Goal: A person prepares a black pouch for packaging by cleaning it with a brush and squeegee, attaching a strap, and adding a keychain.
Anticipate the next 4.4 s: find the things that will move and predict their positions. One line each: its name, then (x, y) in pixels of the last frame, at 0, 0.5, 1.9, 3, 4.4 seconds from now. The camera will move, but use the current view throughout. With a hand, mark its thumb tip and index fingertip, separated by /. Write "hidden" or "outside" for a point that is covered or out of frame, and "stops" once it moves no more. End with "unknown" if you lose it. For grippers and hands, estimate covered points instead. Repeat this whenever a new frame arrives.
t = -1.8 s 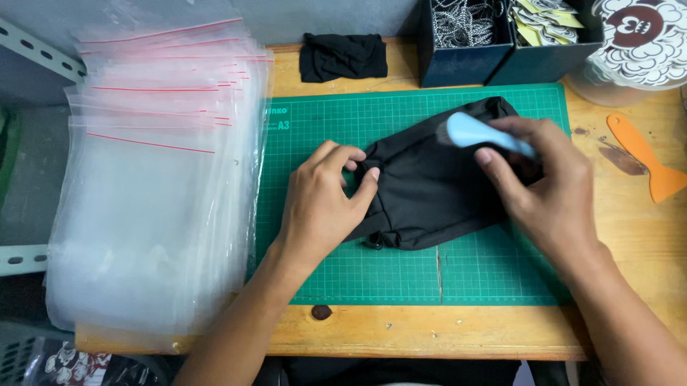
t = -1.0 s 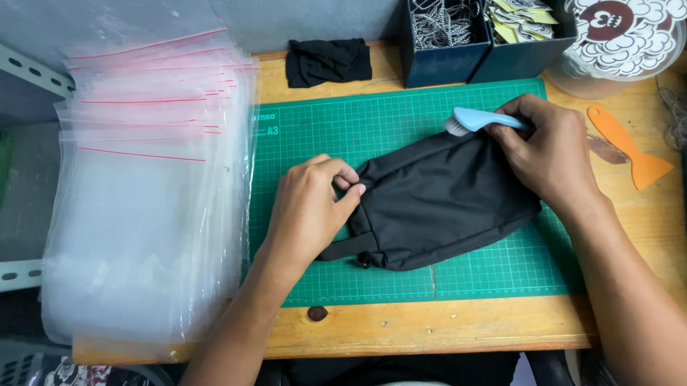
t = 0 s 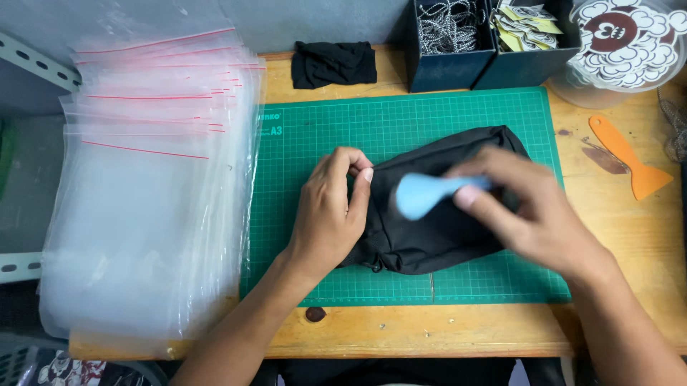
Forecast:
black zippered pouch: (440, 223) (441, 185) (442, 186) (427, 203) (397, 168)
light blue brush: (438, 190) (424, 233) (421, 227) (492, 162) (469, 210)
left hand: (366, 172)/(364, 173) (365, 171)/(363, 174) (359, 173)/(358, 175) (381, 205)/(354, 198) (324, 148)/(316, 174)
right hand: (459, 195)/(447, 183) (441, 230)/(426, 224) (442, 228)/(426, 222) (492, 170)/(506, 150) (487, 200)/(469, 198)

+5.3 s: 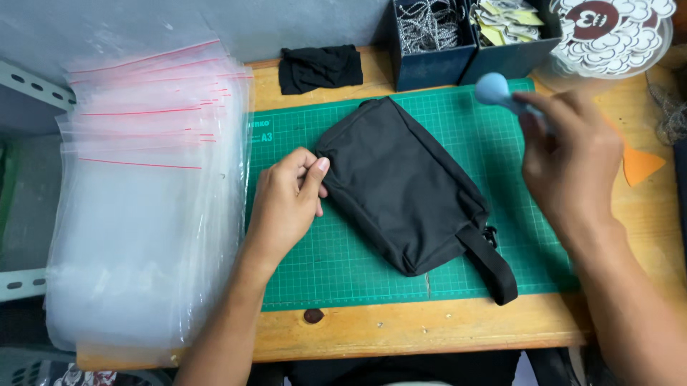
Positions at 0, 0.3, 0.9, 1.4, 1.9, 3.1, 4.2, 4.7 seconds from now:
black zippered pouch: (403, 184) (423, 198) (438, 204) (454, 205) (450, 206) (416, 217) (401, 216) (413, 203)
light blue brush: (513, 100) (438, 156) (402, 193) (454, 110) (500, 105) (452, 148) (497, 142) (489, 115)
left hand: (325, 160)/(319, 184) (350, 176)/(319, 206) (362, 187)/(353, 201) (374, 216)/(352, 229) (360, 220)/(340, 231) (347, 165)/(335, 185) (331, 168)/(316, 182) (334, 171)/(309, 191)
right hand: (527, 112)/(517, 95) (471, 157)/(458, 152) (434, 189)/(410, 183) (488, 125)/(468, 111) (543, 108)/(523, 98) (475, 146)/(475, 146) (534, 130)/(528, 133) (530, 109)/(522, 108)

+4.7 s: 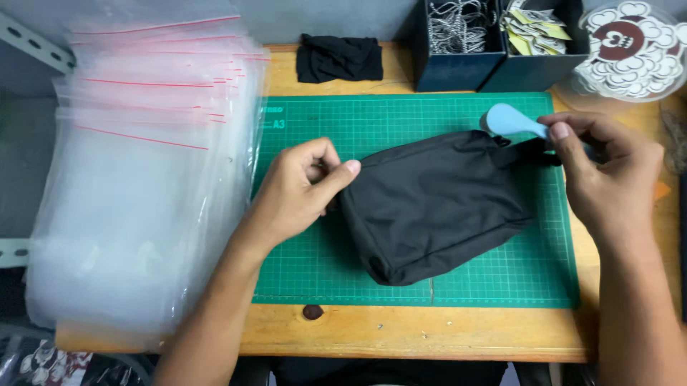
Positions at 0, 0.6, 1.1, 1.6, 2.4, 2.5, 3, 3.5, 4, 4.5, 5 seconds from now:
black zippered pouch: (435, 206) (433, 208) (412, 192) (384, 242) (378, 156) (384, 152) (385, 159) (388, 170) (383, 162) (364, 180) (351, 180)
light blue brush: (523, 124) (453, 143) (454, 137) (484, 117) (564, 132) (564, 132) (564, 132) (527, 107) (510, 170) (491, 178) (471, 154)
left hand: (356, 165)/(329, 183) (367, 167)/(339, 188) (296, 163)/(373, 122) (374, 166)/(392, 152) (322, 138)/(285, 83) (316, 131)/(287, 93) (315, 125)/(291, 98) (372, 165)/(370, 160) (435, 199)/(422, 168) (438, 202)/(430, 191) (420, 184)/(414, 190)
right hand: (557, 123)/(548, 121) (483, 157)/(467, 132) (411, 198)/(441, 114) (497, 131)/(504, 141) (433, 204)/(431, 155) (453, 180)/(459, 145) (516, 147)/(480, 132) (509, 126)/(527, 110) (442, 200)/(449, 169) (439, 211)/(440, 190) (472, 169)/(481, 133)

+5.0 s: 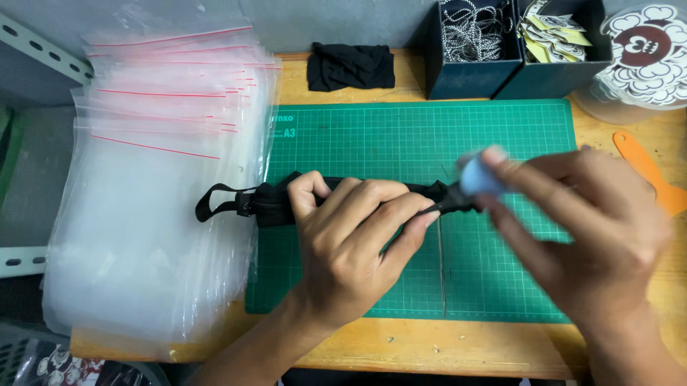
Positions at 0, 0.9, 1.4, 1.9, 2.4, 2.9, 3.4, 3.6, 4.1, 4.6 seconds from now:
black zippered pouch: (360, 198) (366, 202) (357, 204) (360, 204) (372, 202) (373, 201) (376, 201) (379, 201) (385, 202) (384, 204)
light blue brush: (485, 177) (569, 124) (569, 135) stops
orange plastic squeegee: (646, 166) (646, 166) (646, 166) (646, 166) (646, 166) (646, 166) (646, 166) (646, 166) (646, 166) (634, 149)
left hand: (431, 205)/(425, 209) (433, 202)/(427, 209) (435, 209)/(428, 205) (437, 208)/(432, 217) (442, 206)/(437, 215) (444, 207)/(438, 216) (444, 210)/(438, 219) (448, 216)/(442, 222) (451, 224)/(445, 227) (448, 221)/(443, 230)
right hand: (485, 185)/(495, 150) (547, 126)/(563, 100) (461, 210)/(454, 178) (470, 192)/(450, 210) (455, 204)/(452, 211) (453, 199)/(455, 215) (457, 209)/(456, 218) (458, 210)/(463, 221) (489, 182)/(474, 190) (617, 167)/(658, 132)

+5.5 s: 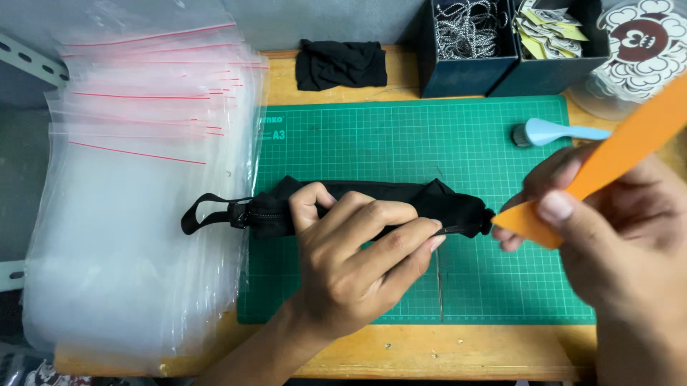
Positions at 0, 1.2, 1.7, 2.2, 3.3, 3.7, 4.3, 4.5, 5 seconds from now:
black zippered pouch: (367, 206) (368, 208) (369, 208) (370, 208) (369, 211) (372, 212) (384, 236) stops
orange plastic squeegee: (601, 166) (568, 251) (581, 248) (572, 264) (603, 190) (595, 203) hidden hidden hidden
left hand: (437, 224)/(435, 227) (437, 226)/(437, 234) (439, 227)/(439, 235) (441, 227)/(439, 235) (446, 231)/(440, 236) (437, 238)/(439, 241) (340, 261)/(379, 298) (344, 258)/(380, 292) (415, 251)/(424, 279)
right hand: (545, 200)/(553, 186) (476, 237)/(505, 237) (497, 233)/(526, 246) (476, 243)/(509, 250) (532, 174)/(550, 178) (563, 195)/(532, 193) (613, 249)/(571, 242) (600, 258)/(567, 251) (572, 296)/(553, 281)

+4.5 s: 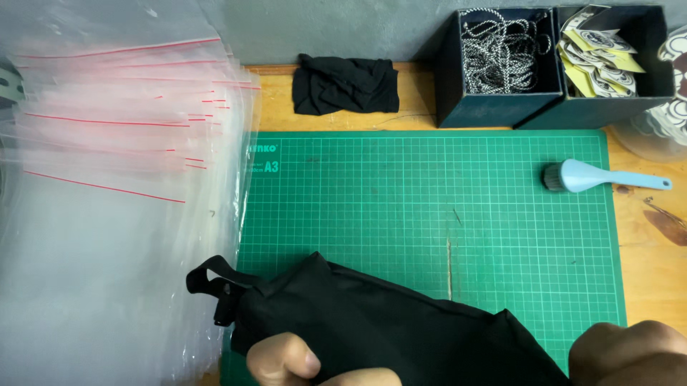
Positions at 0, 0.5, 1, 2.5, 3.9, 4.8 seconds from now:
black zippered pouch: (397, 335) (401, 341) (401, 338) (410, 340) (402, 350) (399, 349)
light blue brush: (601, 178) (601, 178) (601, 178) (601, 178) (565, 342) (548, 341)
orange plastic squeegee: hidden hidden outside (582, 210) (578, 260) (578, 260)
left hand: (349, 364)/outside (445, 379)/outside outside outside/(496, 381) (500, 378)/(481, 372) (499, 371)/(480, 373)
right hand: (674, 371)/(628, 356) outside outside (545, 243)/(555, 236) (584, 371)/(575, 309) (572, 366)/(568, 309)

